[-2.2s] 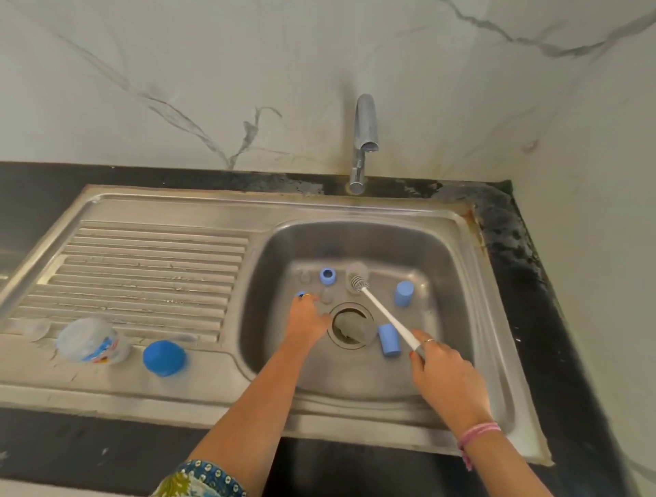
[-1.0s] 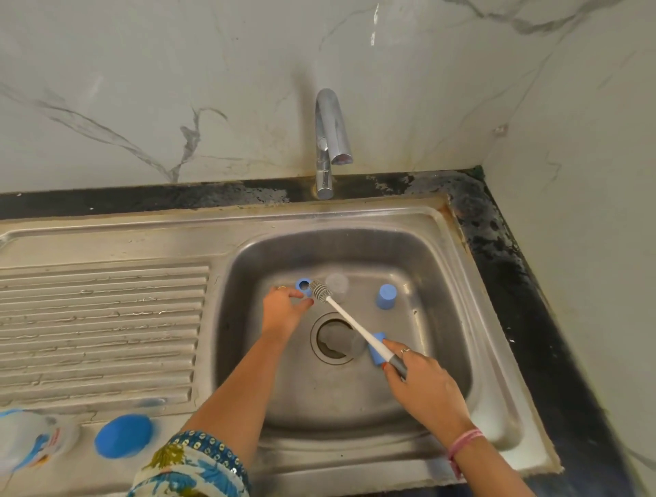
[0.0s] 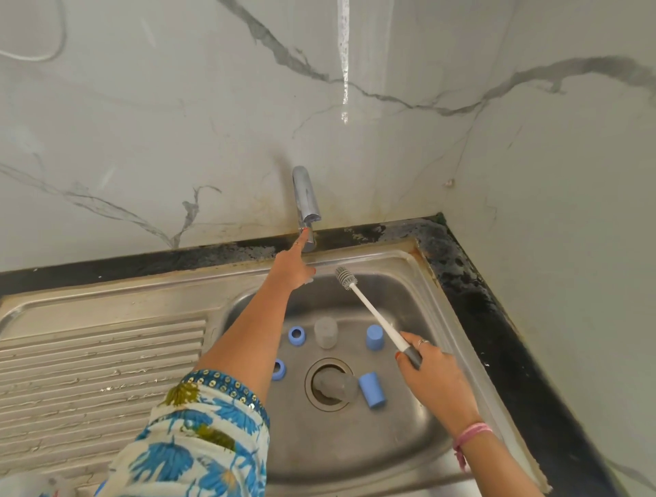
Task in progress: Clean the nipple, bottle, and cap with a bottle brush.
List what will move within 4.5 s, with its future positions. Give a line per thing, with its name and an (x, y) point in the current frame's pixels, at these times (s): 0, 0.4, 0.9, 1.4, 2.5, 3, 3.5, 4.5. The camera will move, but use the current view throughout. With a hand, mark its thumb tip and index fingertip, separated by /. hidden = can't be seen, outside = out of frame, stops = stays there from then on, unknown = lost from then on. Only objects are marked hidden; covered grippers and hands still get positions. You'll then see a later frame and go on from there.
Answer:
white and grey bottle brush: (392, 333) (389, 335) (390, 339) (388, 347) (363, 352) (367, 357) (376, 363) (370, 357)
clear silicone bottle nipple: (309, 279) (309, 306) (320, 285) (313, 282) hidden hidden hidden hidden
chrome faucet lever: (304, 234) (292, 247) stops
left hand: (312, 269)/(305, 227) (314, 299)/(285, 276) (323, 280)/(318, 272) (310, 276)/(309, 281) (312, 275)/(323, 277) (331, 253)/(334, 260) (322, 261)/(324, 264) (321, 267)/(327, 267)
right hand: (400, 352)/(394, 334) (400, 358)/(392, 342) (403, 362)/(395, 345) (397, 364)/(394, 346) (373, 368)/(369, 371) (360, 360)/(358, 380) (376, 359)/(375, 384) (374, 362)/(382, 388)

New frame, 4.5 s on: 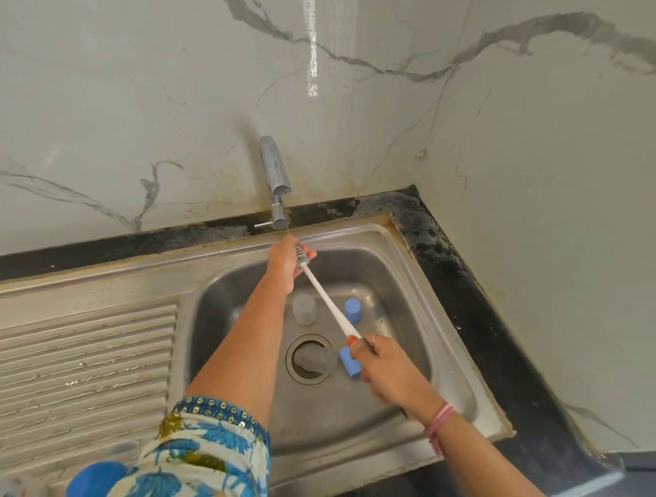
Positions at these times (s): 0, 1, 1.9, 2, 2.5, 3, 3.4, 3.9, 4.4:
white and grey bottle brush: (347, 328) (359, 335) (382, 309) (381, 314) (367, 298) (352, 294) (347, 303) (341, 291) (348, 311)
clear silicone bottle nipple: hidden hidden (289, 234) (294, 237) (308, 250) (290, 243) (285, 247) (293, 247) (290, 240)
left hand: (295, 243)/(301, 242) (293, 237)/(300, 244) (294, 244)/(293, 239) (296, 244)/(294, 234) (309, 253)/(309, 234) (287, 244)/(292, 235) (279, 230)/(289, 237) (285, 228)/(299, 240) (289, 238)/(292, 234)
right hand: (352, 332)/(360, 357) (361, 337)/(360, 365) (393, 327)/(383, 310) (389, 325)/(378, 310) (375, 308)/(371, 297) (359, 302)/(357, 296) (354, 313)/(353, 297) (347, 299)/(347, 292) (354, 327)/(357, 297)

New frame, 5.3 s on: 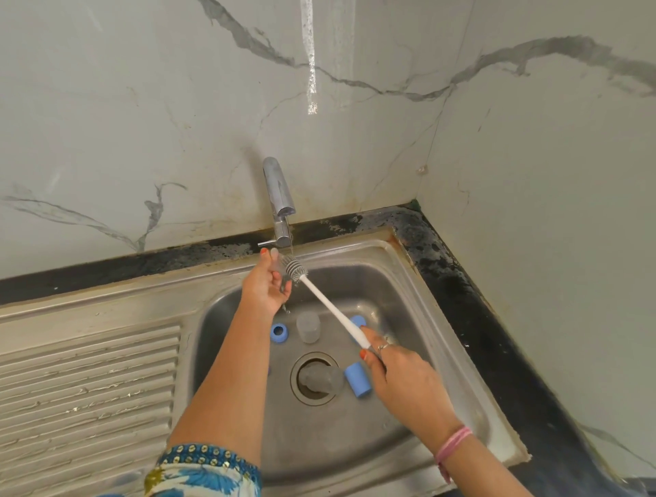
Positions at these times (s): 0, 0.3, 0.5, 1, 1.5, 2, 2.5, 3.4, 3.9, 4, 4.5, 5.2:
white and grey bottle brush: (355, 332) (356, 311) (352, 311) (363, 303) (345, 307) (356, 309) (378, 316) (346, 320) (351, 322) (346, 335) (348, 328) (365, 335)
clear silicone bottle nipple: (279, 261) (297, 265) (297, 264) (305, 257) (287, 255) (285, 260) (281, 263) hidden hidden hidden hidden (289, 251)
left hand: (273, 249)/(280, 255) (296, 259)/(301, 257) (296, 254)/(298, 254) (311, 254)/(303, 253) (289, 258)/(284, 252) (304, 265)/(280, 250) (290, 277)/(285, 255) (292, 230)/(297, 242) (294, 252)/(302, 255) (297, 241)/(302, 249) (291, 252)/(299, 255) (284, 255)/(289, 248)
right hand: (364, 348)/(358, 320) (364, 323)/(359, 312) (359, 324)/(356, 310) (369, 317)/(369, 296) (350, 317)/(352, 300) (363, 321)/(359, 302) (394, 329)/(381, 300) (355, 345)/(353, 322) (363, 343)/(362, 323) (349, 344)/(337, 348) (354, 348)/(351, 335) (372, 347)/(371, 346)

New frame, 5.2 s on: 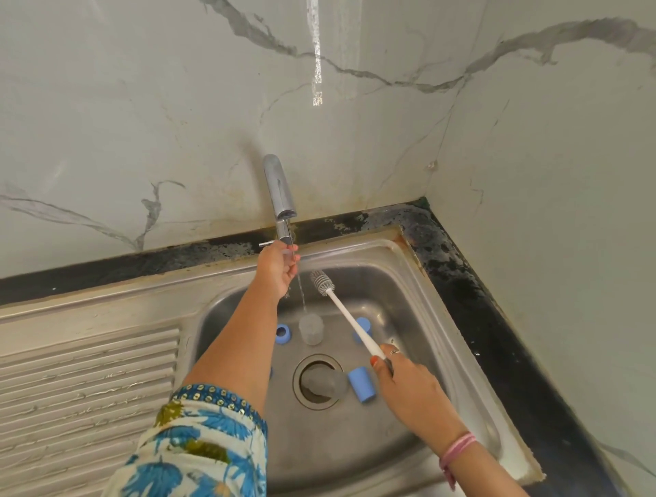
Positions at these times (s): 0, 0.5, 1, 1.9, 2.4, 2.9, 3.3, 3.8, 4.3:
white and grey bottle brush: (369, 342) (363, 337) (352, 337) (307, 363) (167, 389) (105, 394) (117, 403) (192, 400) (319, 381)
clear silicone bottle nipple: (290, 252) (279, 264) (264, 279) (185, 366) outside outside outside outside outside
chrome faucet lever: (268, 243) (281, 228) stops
left hand: (285, 256)/(290, 249) (294, 259)/(282, 228) (278, 276)/(273, 272) (213, 346)/(201, 345) (16, 387)/(6, 382) outside outside outside (184, 352)/(189, 345)
right hand: (376, 356)/(375, 354) (369, 350)/(371, 358) (369, 354)/(357, 329) (320, 387)/(318, 359) (166, 413)/(170, 400) (102, 414)/(114, 395) (113, 427)/(127, 404) (192, 422)/(195, 403) (327, 401)/(320, 396)

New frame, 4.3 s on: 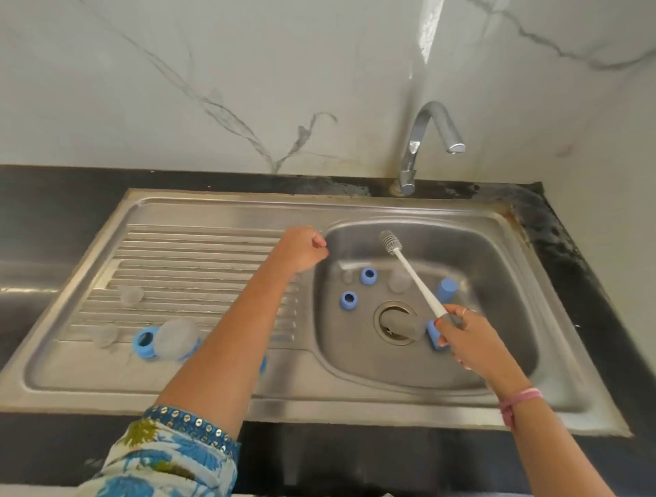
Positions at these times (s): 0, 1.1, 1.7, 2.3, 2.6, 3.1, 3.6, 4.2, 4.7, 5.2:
white and grey bottle brush: (434, 302) (451, 300) (472, 294) (486, 287) (488, 285) (494, 277) (481, 276) (480, 276) (473, 275) (473, 283)
small blue bottle collar ring: (348, 300) (346, 292) (402, 223) (399, 227) (398, 230) (419, 221) (422, 212) (429, 211) (423, 211) (418, 220)
chrome faucet lever: (410, 179) (410, 179) (410, 179) (411, 176) (396, 185) stops
left hand: (323, 251)/(324, 249) (353, 305)/(352, 303) (410, 217)/(405, 182) (406, 208)/(404, 166) (414, 217)/(378, 190) (427, 206)/(423, 214) (436, 190)/(429, 205) (439, 183)/(432, 209) (435, 188)/(426, 209) (432, 196)/(422, 220)
right hand: (438, 319)/(432, 313) (459, 311)/(450, 304) (479, 310)/(474, 305) (489, 303)/(488, 296) (492, 301)/(489, 291) (504, 292)/(499, 269) (479, 287)/(474, 286) (482, 285)/(478, 282) (482, 281)/(467, 280) (469, 298)/(476, 290)

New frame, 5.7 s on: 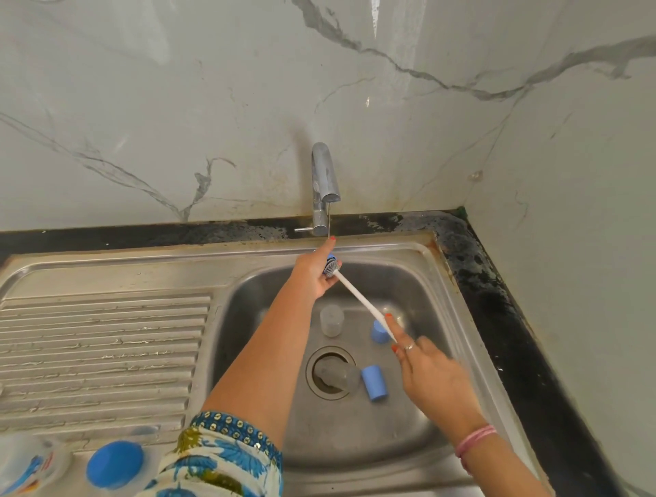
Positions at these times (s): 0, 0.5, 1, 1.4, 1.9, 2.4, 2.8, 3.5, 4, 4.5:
white and grey bottle brush: (384, 322) (382, 327) (398, 323) (384, 326) (423, 314) (371, 322) (367, 321) (376, 312) (377, 309) (381, 306)
small blue bottle collar ring: (330, 262) (324, 258) (332, 255) (327, 253) (325, 250) (323, 254) (324, 259) (331, 253) stops
left hand: (337, 240)/(336, 254) (324, 239)/(329, 254) (328, 248)/(333, 254) (334, 232)/(334, 248) (319, 237)/(324, 247) (320, 244)/(329, 249) (316, 258)/(320, 255) (328, 250)/(330, 245) (332, 242)/(334, 242) (339, 245)/(337, 246)
right hand: (397, 349)/(392, 309) (388, 339)/(382, 307) (403, 333)/(394, 301) (390, 335)/(380, 308) (424, 330)/(420, 301) (371, 341)/(377, 307) (367, 334)/(365, 304) (375, 324)/(376, 294) (379, 320)/(380, 286) (383, 317)/(383, 284)

